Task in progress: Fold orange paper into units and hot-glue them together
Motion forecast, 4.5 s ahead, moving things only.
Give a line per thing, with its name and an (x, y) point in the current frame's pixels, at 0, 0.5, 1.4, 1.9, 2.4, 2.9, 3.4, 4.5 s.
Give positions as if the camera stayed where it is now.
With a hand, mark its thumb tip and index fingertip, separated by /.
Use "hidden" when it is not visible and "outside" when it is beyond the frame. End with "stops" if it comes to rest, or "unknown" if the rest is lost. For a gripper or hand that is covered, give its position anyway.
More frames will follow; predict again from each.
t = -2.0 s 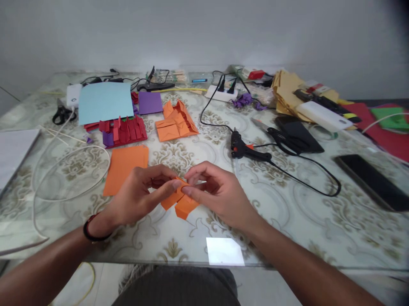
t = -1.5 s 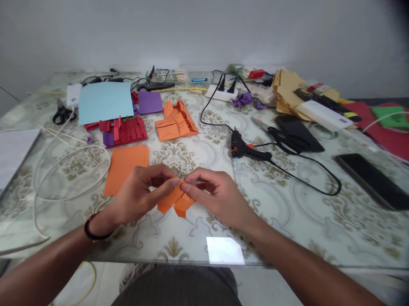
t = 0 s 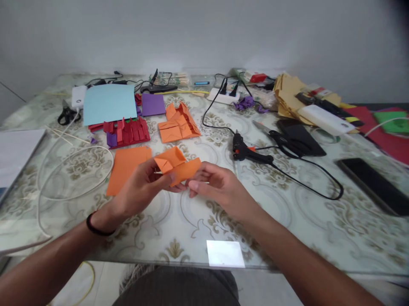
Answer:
folded orange paper unit: (177, 167) (183, 187) (183, 199) (183, 193) (182, 193) (179, 200) (180, 197) (188, 211)
left hand: (184, 176)/(179, 177) (182, 189)/(178, 183) (178, 188)/(186, 191) (181, 188)/(184, 185) (180, 181)/(186, 182) (181, 188)/(181, 197) (180, 186)/(180, 194) (190, 193)/(173, 206)
right hand: (189, 183)/(187, 178) (187, 186)/(194, 188) (197, 185)/(191, 189) (189, 186)/(190, 175) (186, 183)/(188, 188) (184, 188)/(185, 192) (184, 184)/(187, 189) (192, 193)/(210, 209)

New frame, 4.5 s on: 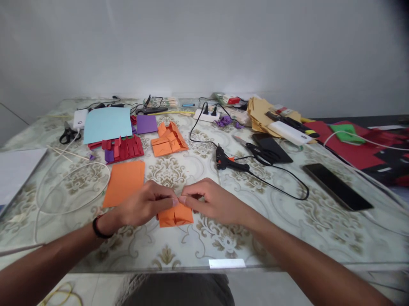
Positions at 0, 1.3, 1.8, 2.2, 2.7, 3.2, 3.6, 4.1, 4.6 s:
folded orange paper unit: (176, 214) (170, 198) (164, 193) stops
black hot glue gun: (224, 161) (214, 167) (198, 177) (205, 175) (196, 175) (193, 180) stops
left hand: (177, 199)/(164, 211) (171, 188)/(171, 180) (166, 182)/(167, 180) (171, 178)/(170, 173) (166, 185)/(167, 176) stops
right hand: (179, 199)/(194, 212) (207, 174)/(214, 178) (194, 185)/(194, 186) (196, 184)/(196, 186) (189, 185)/(193, 187) (187, 189)/(191, 191) stops

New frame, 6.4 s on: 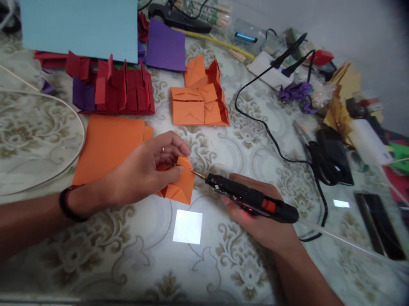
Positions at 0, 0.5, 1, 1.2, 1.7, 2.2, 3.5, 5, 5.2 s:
folded orange paper unit: (178, 183) (177, 181) (178, 180) (177, 180) (182, 186) (205, 195) (193, 209) (184, 210) (184, 209)
black hot glue gun: (253, 199) (248, 202) (242, 169) (241, 160) stops
left hand: (184, 171)/(186, 158) (183, 169)/(186, 157) (183, 170)/(184, 156) (184, 172)/(185, 156) (187, 174)/(187, 159) (197, 168)/(205, 184) (199, 192)/(186, 207) (192, 204)/(181, 214) (192, 203)/(178, 212)

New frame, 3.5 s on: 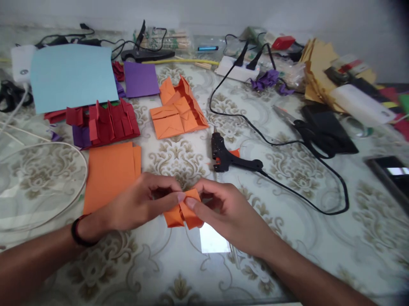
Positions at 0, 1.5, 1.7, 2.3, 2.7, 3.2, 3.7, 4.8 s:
folded orange paper unit: (183, 211) (176, 213) (175, 212) (174, 209) (175, 207) (177, 207) (177, 198) (179, 204)
left hand: (185, 195)/(178, 211) (183, 207)/(175, 218) (182, 206)/(172, 217) (181, 199)/(164, 211) (181, 201)/(170, 213) (182, 198)/(163, 211) (181, 189)/(166, 205) (180, 197)/(160, 210)
right hand: (185, 198)/(195, 210) (187, 199)/(190, 212) (189, 196)/(190, 207) (202, 181)/(202, 204) (187, 193)/(190, 207) (190, 188)/(191, 206) (196, 185)/(204, 198) (183, 200)/(200, 212)

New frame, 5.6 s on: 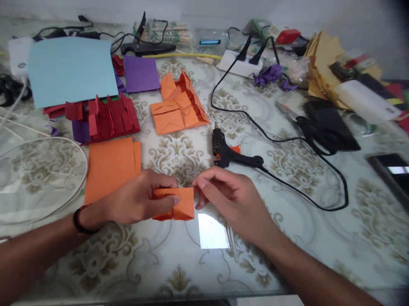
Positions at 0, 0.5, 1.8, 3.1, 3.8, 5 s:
folded orange paper unit: (174, 204) (174, 202) (176, 187) (182, 193) (170, 172) (175, 179)
black hot glue gun: (223, 152) (223, 152) (223, 152) (223, 152) (223, 152) (224, 200)
left hand: (179, 199)/(159, 205) (178, 198)/(158, 204) (182, 184)/(173, 196) (182, 192)/(167, 204) (171, 174)/(162, 181) (169, 177)/(171, 179)
right hand: (194, 181)/(195, 192) (190, 187)/(193, 190) (203, 174)/(199, 193) (190, 195)/(198, 205) (234, 155)/(232, 140) (211, 203)/(214, 207)

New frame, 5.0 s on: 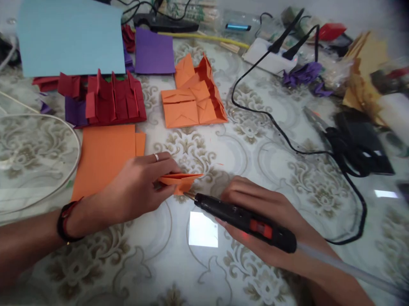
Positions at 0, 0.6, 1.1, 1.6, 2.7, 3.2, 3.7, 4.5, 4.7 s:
folded orange paper unit: (180, 182) (179, 182) (179, 182) (179, 182) (178, 181) (176, 179) (179, 172) (188, 189) (187, 189)
black hot glue gun: (246, 222) (234, 218) (234, 218) (240, 216) (246, 206) (242, 206) (253, 165) (248, 163) (248, 163)
left hand: (173, 178)/(175, 181) (165, 179)/(174, 180) (166, 178)/(173, 179) (162, 179)/(174, 180) (161, 180)/(177, 178) (171, 180)/(173, 181) (184, 181)/(176, 183) (191, 201)/(190, 190) (190, 202)/(190, 195)
right hand: (223, 217)/(226, 224) (217, 215)/(227, 222) (219, 215)/(231, 222) (222, 213)/(237, 224) (227, 203)/(237, 216) (226, 206)/(238, 214) (255, 176)/(251, 164) (193, 209)/(199, 207) (193, 209)/(203, 211)

